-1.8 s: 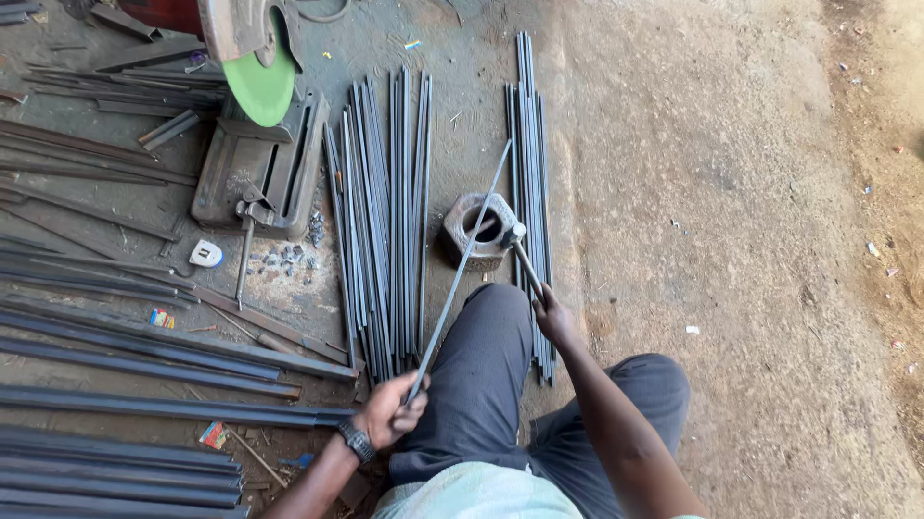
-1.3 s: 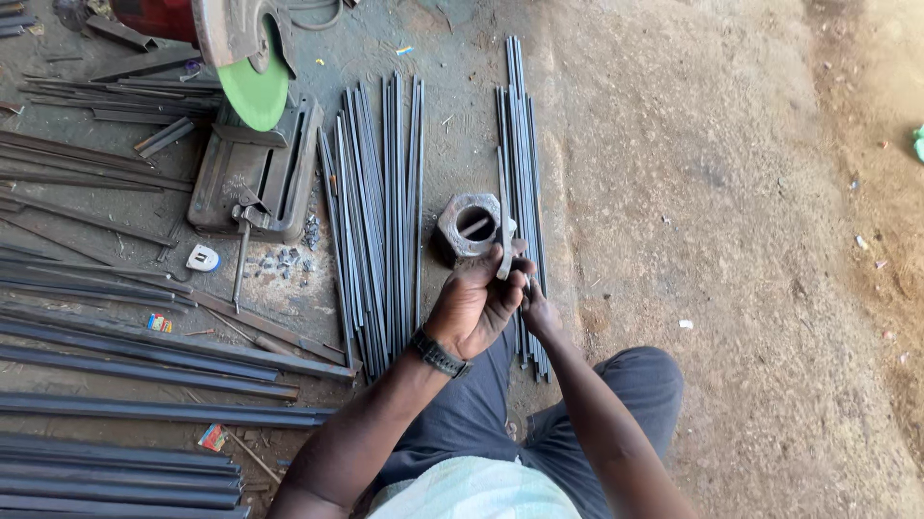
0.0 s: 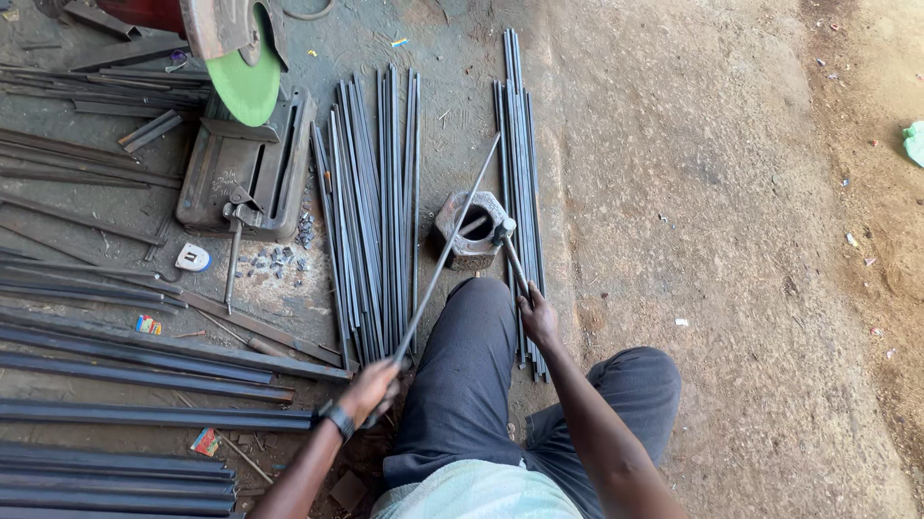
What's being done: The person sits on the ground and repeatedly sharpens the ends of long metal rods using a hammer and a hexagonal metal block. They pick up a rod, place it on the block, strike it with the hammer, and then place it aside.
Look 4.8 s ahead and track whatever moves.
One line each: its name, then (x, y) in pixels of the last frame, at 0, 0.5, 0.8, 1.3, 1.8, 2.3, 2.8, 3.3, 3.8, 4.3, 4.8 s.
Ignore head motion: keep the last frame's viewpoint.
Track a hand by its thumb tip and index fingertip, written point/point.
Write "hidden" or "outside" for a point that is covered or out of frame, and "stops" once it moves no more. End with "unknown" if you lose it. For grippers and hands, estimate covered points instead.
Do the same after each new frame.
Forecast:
long thin metal rod: (450, 248) (431, 301) (429, 301) (448, 259) (516, 215) (513, 208) (506, 204) (462, 249) (500, 162) (508, 163) (472, 214)
hammer with blue head: (514, 259) (527, 232) (486, 228) (519, 263) (521, 276) (522, 278) (530, 286) (521, 268) (524, 255) (507, 240) (519, 271)
left hand: (398, 357)/(405, 368) (379, 438)/(383, 458) (378, 451)/(379, 447) (405, 371)/(418, 376) (498, 243)/(527, 242) (503, 249)/(531, 237) (496, 247)/(530, 228) (414, 371)/(424, 382) (459, 263)/(459, 283) (467, 257)/(464, 271) (428, 308)/(434, 321)
right hand: (520, 297)/(532, 280) (526, 271)/(542, 245) (500, 257)/(508, 236) (527, 302)/(537, 280) (518, 301)/(534, 277) (516, 303)/(533, 278) (516, 298)/(533, 277) (522, 311)/(536, 286) (535, 300)/(547, 284) (518, 276)/(524, 280) (524, 306)/(537, 318)

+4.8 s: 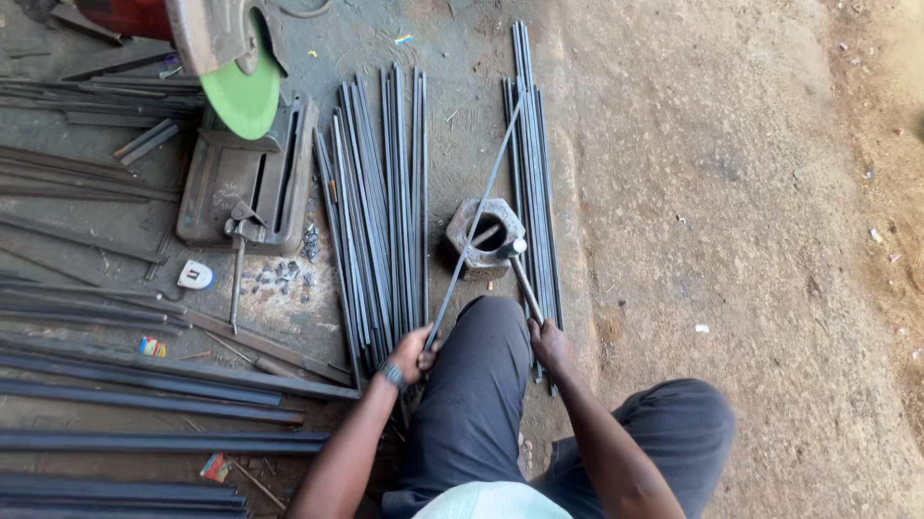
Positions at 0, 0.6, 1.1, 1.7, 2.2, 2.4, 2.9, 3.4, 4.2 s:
long thin metal rod: (475, 223) (520, 199) (513, 201) (478, 209) (476, 208) (472, 222) (443, 287) (451, 174) (478, 240)
hammer with blue head: (524, 281) (524, 295) (521, 286) (544, 251) (510, 232) (518, 272) (521, 367) stops
left hand: (431, 322)/(437, 335) (507, 203)/(527, 221) (494, 224)/(508, 247) (444, 309)/(441, 337) (443, 308)/(441, 335) (431, 338)/(424, 369) (414, 386)/(410, 393) (405, 363)/(394, 368) (456, 262)/(450, 245)
right hand: (530, 319)/(543, 330) (518, 309)/(532, 320) (518, 306)/(529, 318) (546, 286)/(546, 301) (518, 269)/(529, 284) (526, 306)/(536, 322) (509, 380)/(524, 385) (511, 383)/(524, 372) (514, 387)/(530, 380)

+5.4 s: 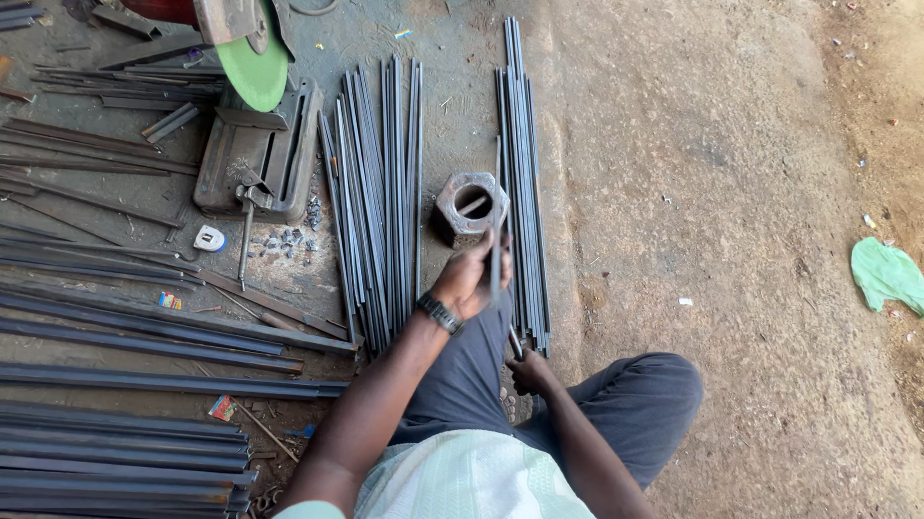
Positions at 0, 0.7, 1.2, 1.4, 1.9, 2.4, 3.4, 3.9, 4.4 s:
long thin metal rod: (497, 223) (462, 246) (455, 255) (454, 259) (499, 209) (463, 249) (442, 293) (445, 304) (444, 321)
hammer with blue head: (515, 343) (559, 227) (519, 230) (521, 248) (523, 274) (514, 252) (527, 210) (541, 208) (505, 233)
left hand: (485, 236)/(506, 244) (414, 348)/(414, 352) (407, 359)/(410, 364) (409, 339)/(420, 353) (487, 215)/(508, 230) (437, 306)/(445, 320) (388, 408)/(395, 432) (390, 418)/(402, 432) (390, 426)/(401, 447)
right hand: (507, 359)/(513, 361) (546, 258)/(546, 269) (518, 260)/(527, 280) (522, 275)/(533, 297) (515, 278)/(524, 298) (515, 283)/(524, 302) (523, 242)/(526, 268) (534, 230)/(534, 239) (517, 253)/(526, 269)

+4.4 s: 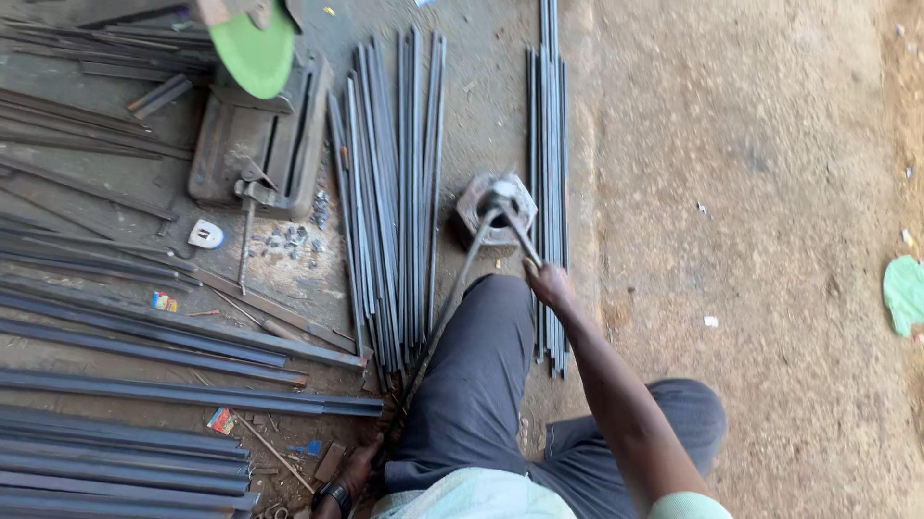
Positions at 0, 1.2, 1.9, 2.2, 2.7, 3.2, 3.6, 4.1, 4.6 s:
long thin metal rod: (445, 317) (437, 303) (447, 298) (447, 302) (452, 300) (451, 298) (453, 298) stops
hammer with blue head: (517, 231) (534, 236) (535, 207) (569, 194) (543, 202) (598, 181) (542, 203) (639, 201) (560, 202)
left hand: (385, 427)/(396, 446) (369, 432)/(372, 458) (379, 423)/(377, 434) (376, 428)/(375, 437) (379, 430)/(378, 439) (379, 436)/(380, 444) (374, 440)/(376, 448) (371, 447)/(375, 451) (382, 453)/(380, 434)
right hand: (529, 254)/(536, 270) (541, 267)/(537, 293) (552, 233)/(555, 240) (573, 238)/(565, 257) (553, 236)/(556, 248) (584, 242)/(570, 256) (544, 241)/(542, 255) (589, 234)/(570, 239) (564, 249)/(555, 269)

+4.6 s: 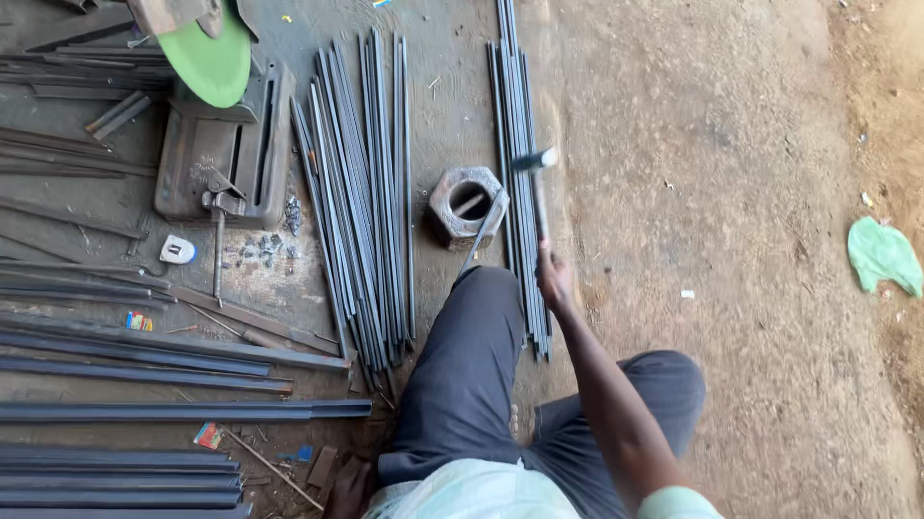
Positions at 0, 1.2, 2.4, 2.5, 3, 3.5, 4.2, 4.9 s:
long thin metal rod: (446, 303) (440, 307) (505, 219) (512, 221) (521, 210) (440, 245) (422, 293) (455, 253)
hammer with blue head: (540, 199) (760, 342) (508, 336) (506, 336) (501, 335) (518, 339) (503, 200) (511, 339)
left hand: (377, 460)/(374, 441) (368, 451)/(377, 471) (490, 251)/(505, 261) (498, 242)/(513, 251) (506, 225)/(529, 232) (387, 362)/(398, 371) (350, 448)/(351, 447) (413, 346)/(444, 344)
right hand: (546, 246)/(539, 266) (614, 238)/(601, 213) (495, 347)/(508, 346) (496, 348)/(507, 348) (493, 349)/(505, 353) (502, 342)/(504, 351) (511, 239)/(515, 247) (500, 337)/(509, 348)

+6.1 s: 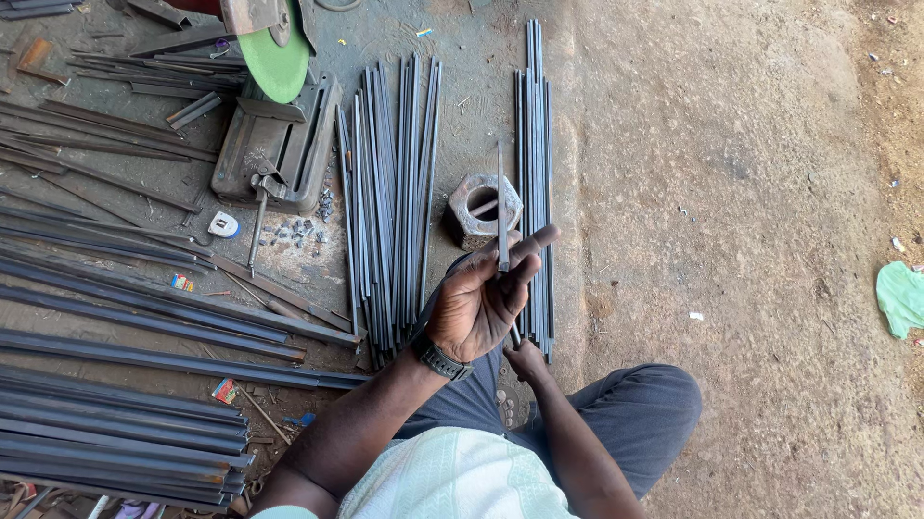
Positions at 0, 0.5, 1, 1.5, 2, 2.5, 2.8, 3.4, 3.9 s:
long thin metal rod: (502, 209) (496, 216) (454, 246) (462, 251) (449, 242) (484, 175) (494, 165) (500, 169) (506, 176)
hammer with blue head: (514, 332) (515, 332) (524, 295) (518, 214) (522, 280) (522, 340) stops
left hand: (494, 254)/(530, 228) (484, 248)/(504, 253) (402, 359)/(412, 371) (412, 354)/(419, 367) (409, 331)/(421, 343) (473, 207)/(495, 210) (480, 198)/(505, 197) (483, 196)/(517, 193) (490, 205)/(519, 203)
right hand: (500, 347)/(514, 351) (502, 345)/(514, 349) (525, 326)/(522, 338) (520, 247)/(525, 257) (520, 310)/(528, 323) (510, 345)/(521, 350) stops

